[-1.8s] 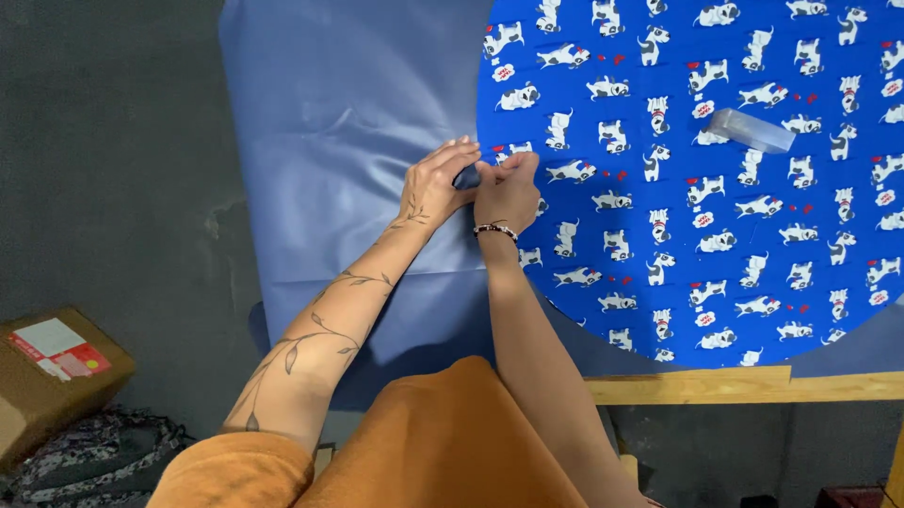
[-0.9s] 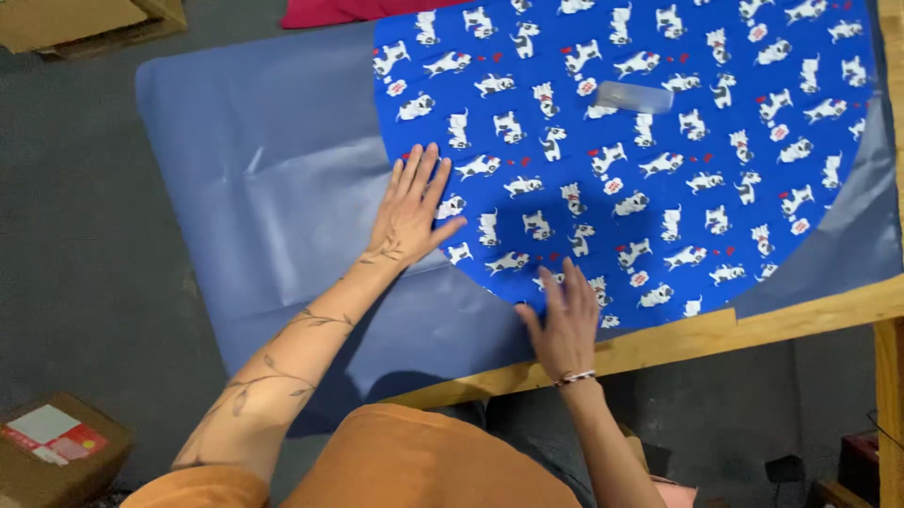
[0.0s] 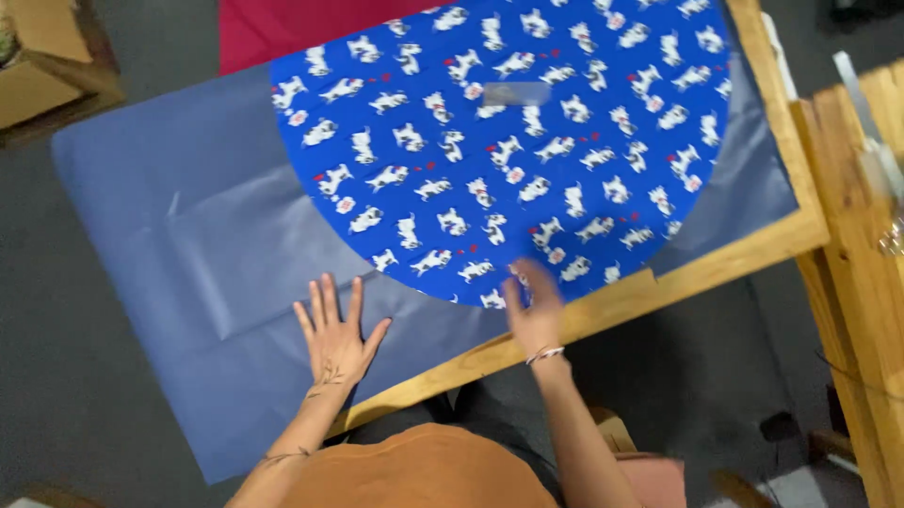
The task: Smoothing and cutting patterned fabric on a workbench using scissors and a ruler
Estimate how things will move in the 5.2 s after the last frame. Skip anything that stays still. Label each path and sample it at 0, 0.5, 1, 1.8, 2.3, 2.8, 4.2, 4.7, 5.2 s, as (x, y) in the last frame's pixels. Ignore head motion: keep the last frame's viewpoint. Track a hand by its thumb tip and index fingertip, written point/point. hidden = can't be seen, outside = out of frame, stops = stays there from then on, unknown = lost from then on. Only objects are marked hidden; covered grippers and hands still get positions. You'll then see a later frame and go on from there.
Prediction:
round blue dog-print fabric: (501, 87) (501, 87) (506, 94) (532, 118) stops
slate-blue vinyl sheet: (275, 183) (297, 206) (290, 199) stops
left hand: (388, 322)/(360, 281) (395, 330)/(331, 303) (399, 334)/(334, 306) (395, 378)/(359, 355) (396, 318)/(374, 293) (482, 242)/(485, 215) (611, 17)/outside outside outside
right hand: (506, 280)/(513, 268) (719, 227)/(723, 247) (696, 249)/(707, 262) (679, 250)/(705, 240) (557, 265)/(557, 258) (526, 248)/(528, 248) (707, 17)/(710, 18) outside outside

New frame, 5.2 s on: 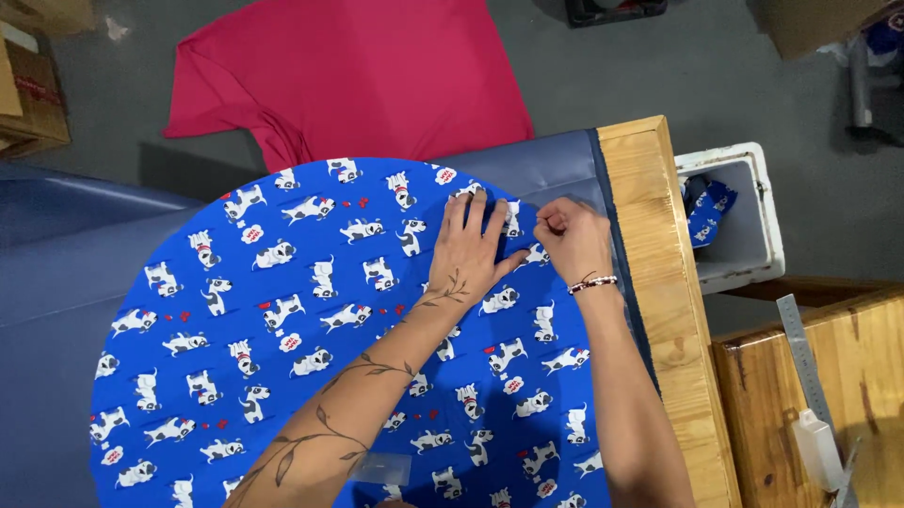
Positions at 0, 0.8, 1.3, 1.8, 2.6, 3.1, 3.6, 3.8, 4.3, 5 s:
left hand: (527, 250)/(500, 199) (518, 255)/(509, 207) (520, 265)/(519, 214) (516, 280)/(506, 223) outside outside outside/(190, 476) outside/(131, 464) (99, 505)/(98, 446) (97, 475)/(85, 431)
right hand: (541, 225)/(541, 218) (540, 219)/(536, 215) (529, 221)/(560, 192) (513, 497)/(527, 495) outside outside outside outside outside (241, 404)/(245, 389)

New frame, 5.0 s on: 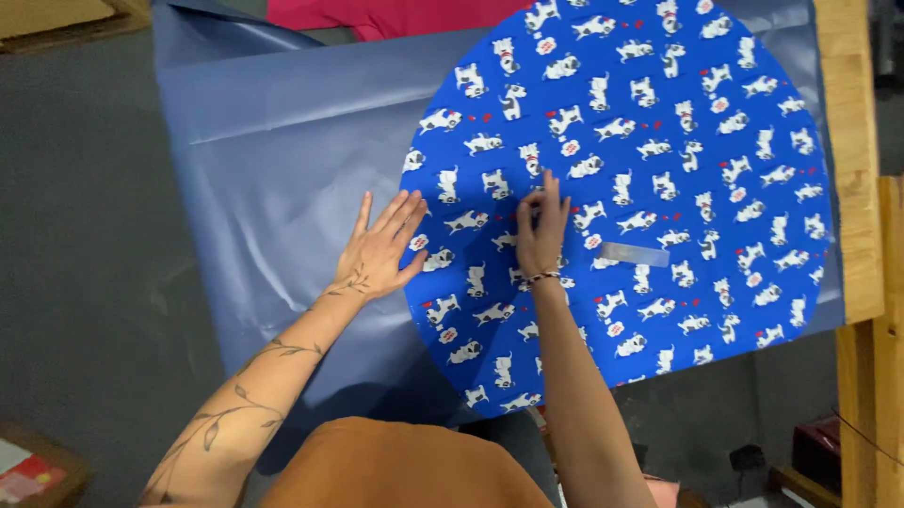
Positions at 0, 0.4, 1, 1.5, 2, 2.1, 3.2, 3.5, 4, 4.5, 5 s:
small clear plastic pin box: (636, 254) (636, 254) (636, 254) (636, 254) (636, 254) (636, 254) (636, 254) (636, 254) (636, 254) (636, 254) (656, 243)
left hand: (425, 250)/(428, 203) (403, 209)/(410, 208) (386, 230)/(399, 206) (383, 245)/(401, 202) (384, 242)/(398, 206) (383, 243)/(398, 207) (385, 240)/(391, 206) (383, 241)/(389, 207) (396, 235)/(405, 191) (626, 291)/(646, 238) (686, 256)/(709, 248)
right hand: (524, 203)/(541, 183) (451, 244)/(452, 245) (402, 232)/(404, 230) (403, 236)/(402, 231) (402, 230)/(402, 227) (402, 230)/(403, 226) (399, 221)/(400, 218) (398, 214)/(417, 226) (530, 273)/(537, 291) (671, 257)/(665, 248) (654, 247)/(653, 236)

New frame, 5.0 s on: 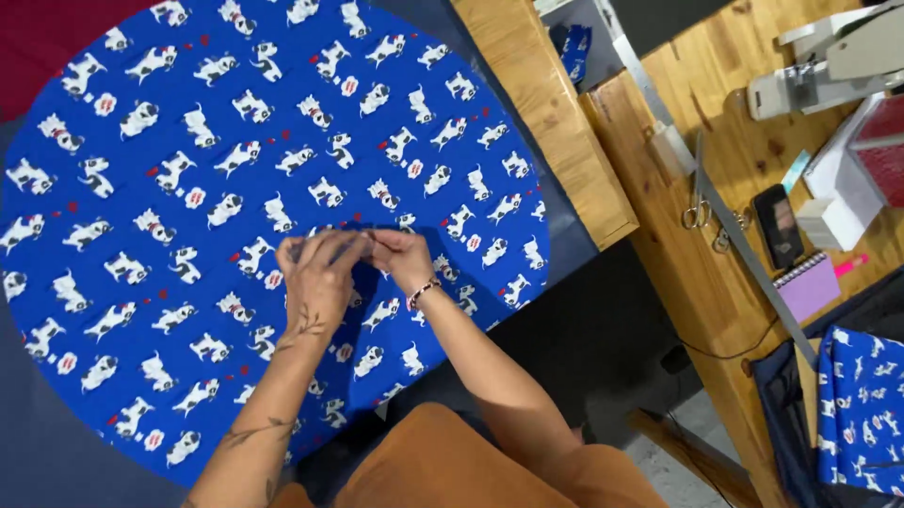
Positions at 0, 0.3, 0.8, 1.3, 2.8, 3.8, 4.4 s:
small clear plastic pin box: (346, 246) (350, 239) (359, 231) (255, 201) (239, 202) (258, 199) (258, 199)
left hand: (351, 257)/(368, 241) (356, 251)/(369, 232) (367, 241)/(360, 219) (270, 213)/(259, 186) (331, 190)/(313, 171) (262, 23)/outside (258, 32)/outside
right hand: (364, 245)/(363, 232) (362, 239)/(364, 225) (389, 211)/(390, 201) (393, 213)/(391, 207) (319, 125)/(308, 121) (351, 23)/(347, 24) (304, 18)/(299, 20)

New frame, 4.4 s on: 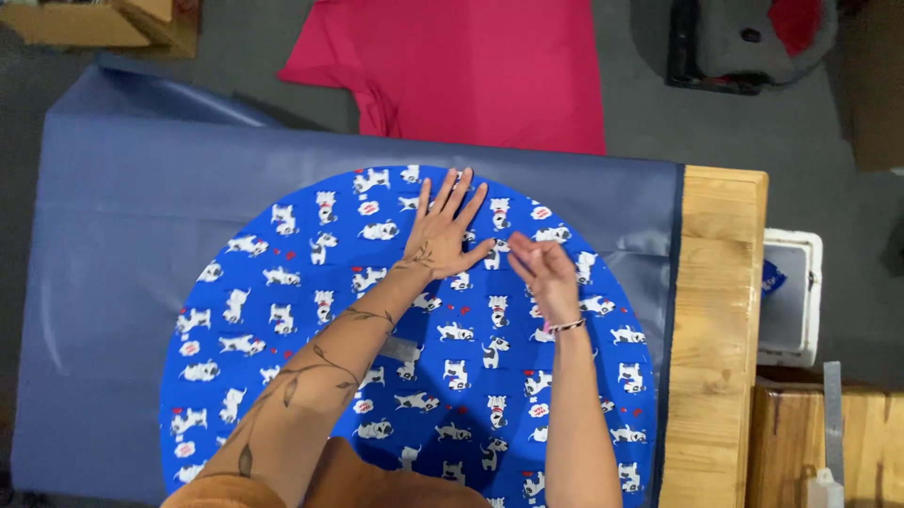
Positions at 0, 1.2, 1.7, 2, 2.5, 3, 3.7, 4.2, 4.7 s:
left hand: (495, 241)/(489, 184) (445, 224)/(414, 173) (436, 226)/(405, 173) (429, 223)/(398, 172) (418, 212)/(388, 173) (417, 220)/(396, 176) (432, 225)/(416, 180) (480, 245)/(483, 208) (522, 264)/(509, 204)
right hand: (536, 249)/(531, 248) (430, 171)/(431, 167) (429, 170)/(431, 168) (429, 172)/(426, 168) (426, 171)/(424, 170) (410, 179)/(411, 168) (548, 311)/(559, 304) (435, 319)/(445, 303) (509, 336)/(508, 331)

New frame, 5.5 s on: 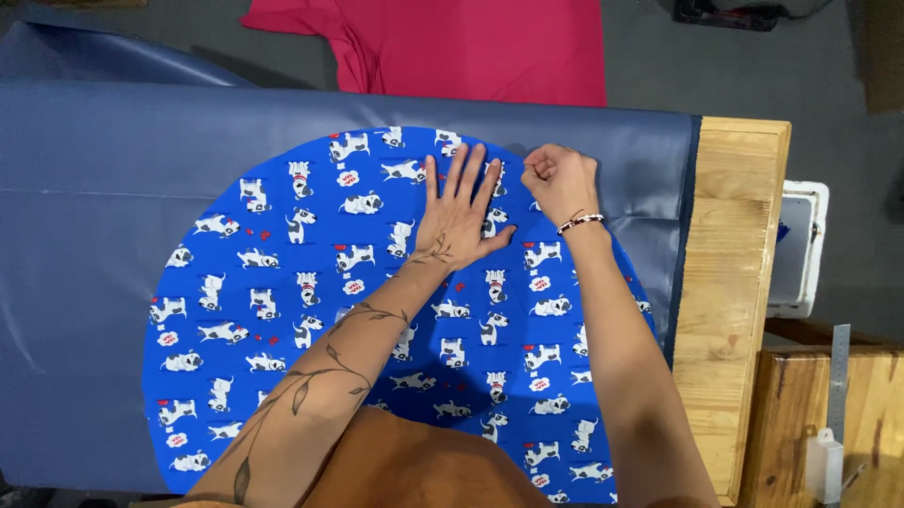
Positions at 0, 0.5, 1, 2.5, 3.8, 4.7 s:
small clear plastic pin box: (375, 325) (375, 325) (375, 325) (375, 325) (271, 366) (269, 374)
left hand: (517, 226)/(501, 158) (515, 231)/(503, 158) (516, 226)/(500, 155) (384, 374)/(373, 298) (282, 376)/(263, 358) (307, 254)/(267, 200)
right hand: (528, 171)/(528, 165) (529, 167)/(525, 163) (527, 165)/(523, 161) (432, 318)/(428, 310) (288, 348)/(283, 351) (299, 200)/(305, 202)

